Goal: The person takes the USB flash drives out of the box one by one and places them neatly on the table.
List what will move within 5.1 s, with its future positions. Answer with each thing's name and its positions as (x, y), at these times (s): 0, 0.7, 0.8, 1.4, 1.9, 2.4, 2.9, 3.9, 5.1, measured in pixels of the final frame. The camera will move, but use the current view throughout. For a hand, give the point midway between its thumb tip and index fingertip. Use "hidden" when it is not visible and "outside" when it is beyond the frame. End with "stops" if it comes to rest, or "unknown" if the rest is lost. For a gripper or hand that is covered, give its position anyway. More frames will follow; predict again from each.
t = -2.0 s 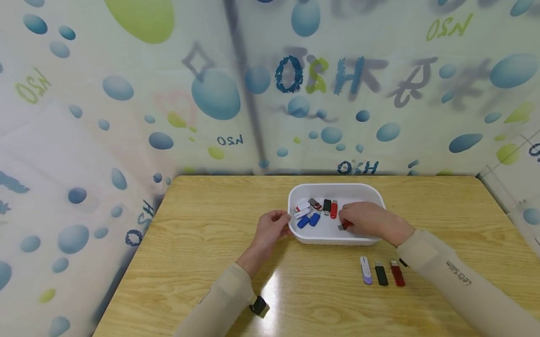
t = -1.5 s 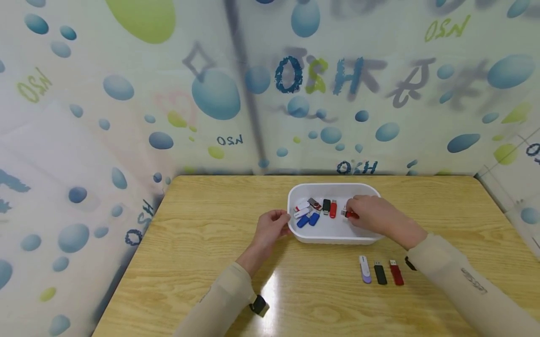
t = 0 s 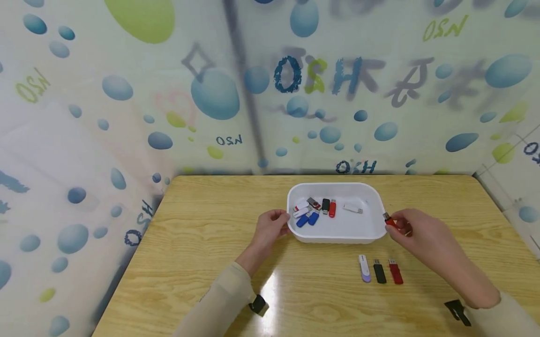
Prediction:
orange-red USB flash drive: (392, 222) (412, 235) (414, 236) (412, 257) (412, 264) (410, 269) (410, 269) (410, 276) (410, 276)
right hand: (385, 226) (405, 240) (408, 242) (409, 260) (408, 267) (407, 271) (405, 273) (412, 241) (352, 191)

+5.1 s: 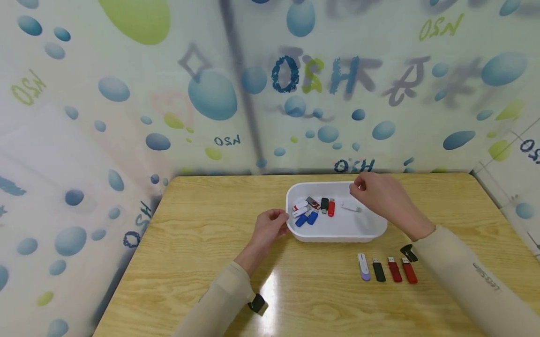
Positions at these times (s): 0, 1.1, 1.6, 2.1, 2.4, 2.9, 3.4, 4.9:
red rounded USB flash drive: (332, 208) (331, 211) (332, 211) (336, 213) (337, 214) (335, 200) (343, 194) (413, 216)
right hand: (351, 190) (328, 206) (327, 204) (329, 207) (328, 207) (333, 206) (341, 204) (410, 223)

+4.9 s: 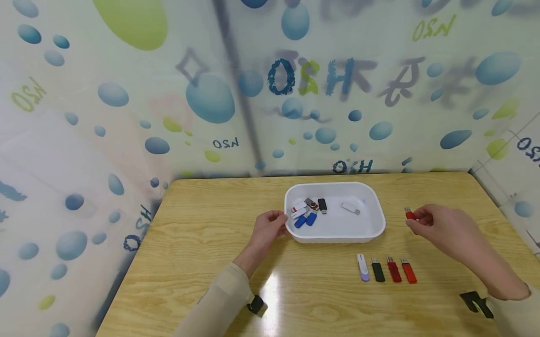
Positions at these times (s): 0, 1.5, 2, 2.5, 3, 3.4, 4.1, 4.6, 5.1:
red rounded USB flash drive: (411, 215) (421, 264) (421, 265) (421, 267) (423, 274) stops
right hand: (408, 223) (418, 272) (419, 273) (419, 273) (424, 241) (393, 215) (358, 197) (348, 195) (337, 201)

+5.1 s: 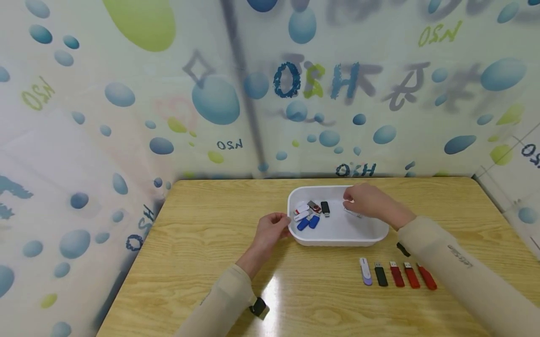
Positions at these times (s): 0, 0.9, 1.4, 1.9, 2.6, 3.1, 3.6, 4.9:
white USB flash drive: (354, 213) hidden hidden hidden (347, 206) (350, 204) (363, 203) (433, 227)
right hand: (340, 204) (337, 213) (349, 212) (342, 210) (345, 213) (349, 214) (362, 211) (433, 235)

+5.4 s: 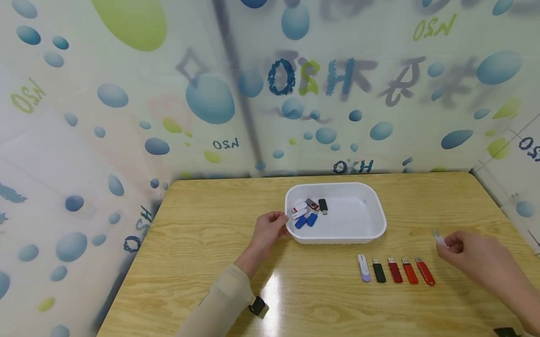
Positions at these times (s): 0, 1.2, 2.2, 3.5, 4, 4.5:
white USB flash drive: (440, 240) (440, 263) (438, 267) (439, 272) stops
right hand: (440, 248) (438, 271) (437, 277) (401, 215) (360, 202) (335, 205)

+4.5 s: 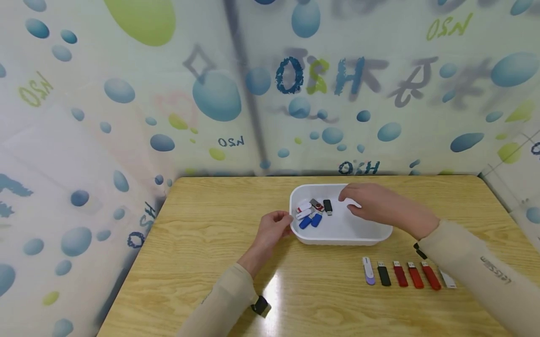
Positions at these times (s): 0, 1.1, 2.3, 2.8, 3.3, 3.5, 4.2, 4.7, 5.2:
black USB flash drive: (328, 207) (329, 210) (329, 211) (330, 213) (339, 210) (344, 207) (380, 212) (419, 222) (450, 244)
right hand: (340, 207) (325, 213) (325, 214) (326, 217) (334, 214) (339, 212) (373, 218) (412, 228) (444, 248)

